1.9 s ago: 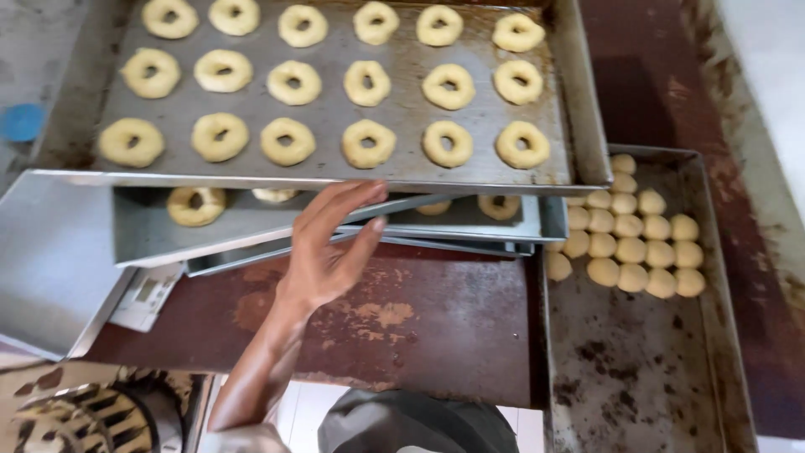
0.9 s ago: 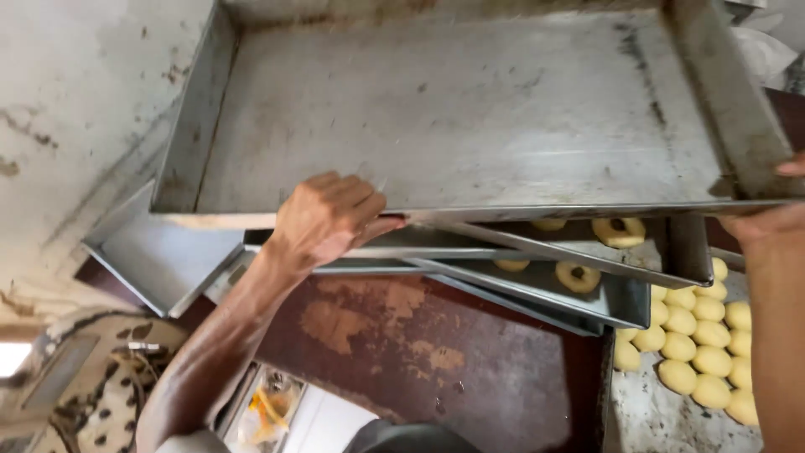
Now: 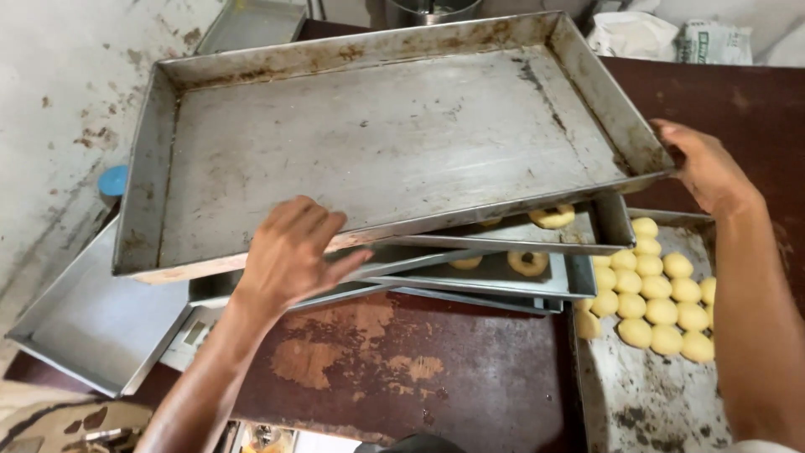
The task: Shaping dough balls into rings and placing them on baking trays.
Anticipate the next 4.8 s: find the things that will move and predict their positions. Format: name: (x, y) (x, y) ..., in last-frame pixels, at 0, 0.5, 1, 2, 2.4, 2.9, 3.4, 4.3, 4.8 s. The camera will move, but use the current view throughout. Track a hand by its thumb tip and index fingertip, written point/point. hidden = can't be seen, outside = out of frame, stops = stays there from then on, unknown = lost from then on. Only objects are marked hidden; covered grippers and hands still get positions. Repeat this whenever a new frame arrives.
large metal baking tray: (384, 148) (365, 164) stops
yellow dough piece: (635, 332) (635, 332) (648, 332) (475, 330) (467, 343) (456, 342) (452, 350) (456, 352) (459, 355)
left hand: (368, 252)/(342, 219) (356, 349)/(342, 333) (443, 378)/(442, 353) (466, 347)/(457, 287) (453, 344)/(453, 301) (454, 356)/(458, 334) (440, 359)/(449, 342) (455, 370)/(462, 326) (461, 368)/(471, 331)
right hand: (672, 140)/(657, 132) (684, 396)/(689, 383) (646, 331)/(654, 329) (473, 349)/(505, 298) (462, 360)/(464, 329) (465, 358)/(454, 335) (461, 356)/(456, 341) (457, 375)/(467, 309) (470, 373)/(479, 310)

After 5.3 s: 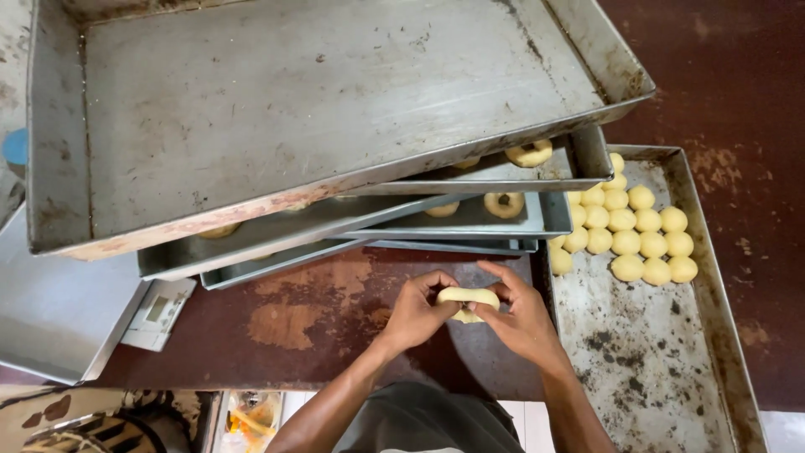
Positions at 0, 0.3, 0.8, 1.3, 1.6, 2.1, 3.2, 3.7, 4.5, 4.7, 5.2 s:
yellow dough piece: (468, 302) (523, 265) (551, 84) stops
yellow dough piece: (560, 260) (560, 260) (560, 260) (560, 260) (561, 251) (481, 315) (459, 317) (458, 303) (466, 305) (468, 302) (477, 291)
left hand: (459, 307)/(465, 292) (456, 305)/(464, 264) (419, 308)/(424, 279) (422, 303)/(427, 276) (447, 312)/(454, 287) (480, 333)/(483, 308) (455, 330)/(459, 298) (445, 322)/(452, 305) (459, 310)/(453, 260) (461, 311)/(463, 275) (466, 304)/(469, 291)
right hand: (473, 312)/(476, 263) (523, 269)/(509, 210) (555, 78)/(544, 68) (623, 217)/(619, 209) (556, 256)/(570, 250) (480, 325)/(490, 285) (459, 326)/(459, 310) (462, 312)/(457, 297) (472, 304)/(468, 292) (462, 312)/(465, 277) (469, 303)/(481, 265)

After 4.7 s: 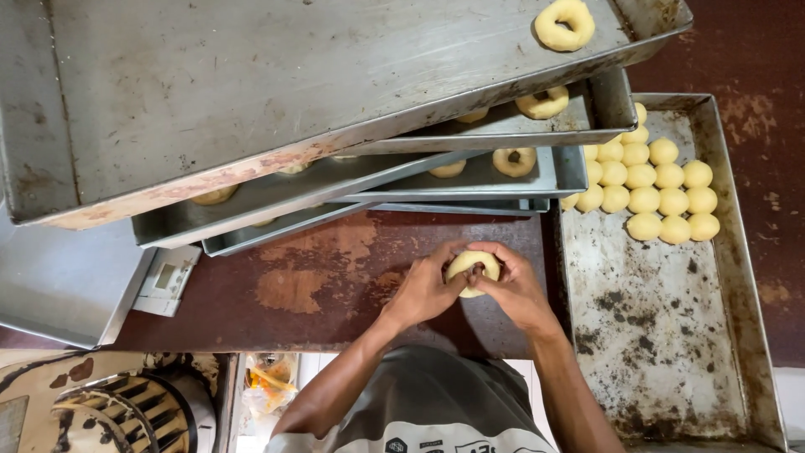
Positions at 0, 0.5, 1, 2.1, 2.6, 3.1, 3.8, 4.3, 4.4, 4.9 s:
yellow dough piece: (473, 272) (483, 260) (489, 268) hidden outside stops
yellow dough piece: (644, 226) (644, 226) (644, 226) (644, 226) (644, 226) (627, 248) (467, 267) (461, 275) (467, 283) (469, 284)
left hand: (465, 281)/(467, 244) (470, 273)/(474, 260) (478, 284)/(489, 220) (414, 264)/(419, 230) (439, 285)/(443, 253) (464, 290)/(469, 261) (461, 278)/(440, 226) (457, 289)/(453, 236) (455, 284)/(454, 240) (464, 298)/(474, 267)
right hand: (465, 282)/(469, 246) (474, 272)/(487, 234) (492, 286)/(486, 231) unknown

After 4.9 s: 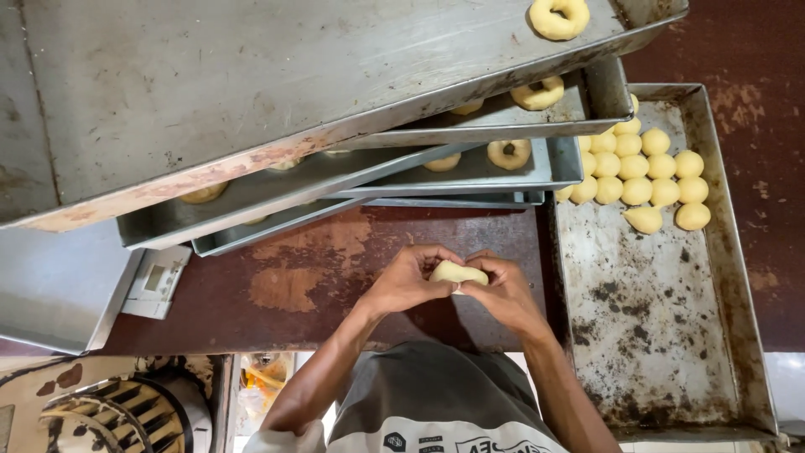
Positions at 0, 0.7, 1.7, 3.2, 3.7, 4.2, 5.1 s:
yellow dough piece: (458, 274) (462, 274) (468, 255) hidden hidden hidden hidden
yellow dough piece: (644, 219) (644, 219) (644, 219) (644, 219) (644, 219) (633, 224) (457, 268)
left hand: (453, 289)/(463, 257) (454, 286)/(466, 230) (453, 272)/(469, 247) (388, 255)/(383, 221) (423, 270)/(422, 237) (441, 290)/(445, 258) (451, 281)/(438, 230)
right hand: (455, 289)/(461, 279) (464, 291)/(468, 233) (474, 263)/(479, 213) unknown

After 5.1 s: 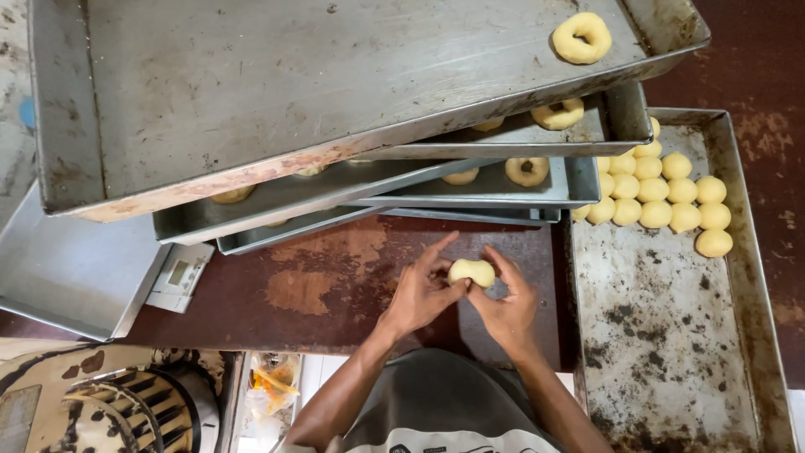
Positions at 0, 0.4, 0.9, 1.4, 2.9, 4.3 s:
yellow dough piece: (472, 273) (471, 287) (465, 280) (466, 275) (526, 233) (509, 52)
left hand: (466, 285)/(454, 235) (456, 284)/(465, 244) (467, 301)/(458, 266) (455, 281)/(459, 254) (445, 300)/(455, 261) (441, 298)/(445, 270)
right hand: (466, 281)/(485, 249) (478, 300)/(488, 249) (471, 294)/(457, 272) (462, 285)/(464, 250) (540, 237)/(518, 224) (723, 231)/(741, 238)

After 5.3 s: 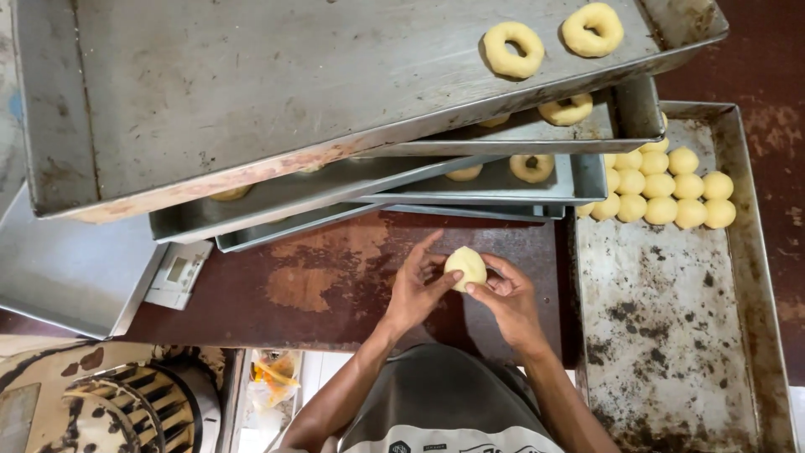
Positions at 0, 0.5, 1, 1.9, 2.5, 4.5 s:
yellow dough piece: (465, 268) (474, 282) (476, 289) (470, 290) (461, 291) outside
left hand: (460, 279)/(439, 232) (461, 284)/(454, 238) (467, 309)/(473, 277) (458, 306)/(460, 293) (460, 290)/(464, 278) (415, 257)/(418, 230)
right hand: (463, 292)/(480, 256) (484, 302)/(487, 264) (471, 309)/(480, 252) (473, 310)/(472, 248) (466, 301)/(467, 260) outside

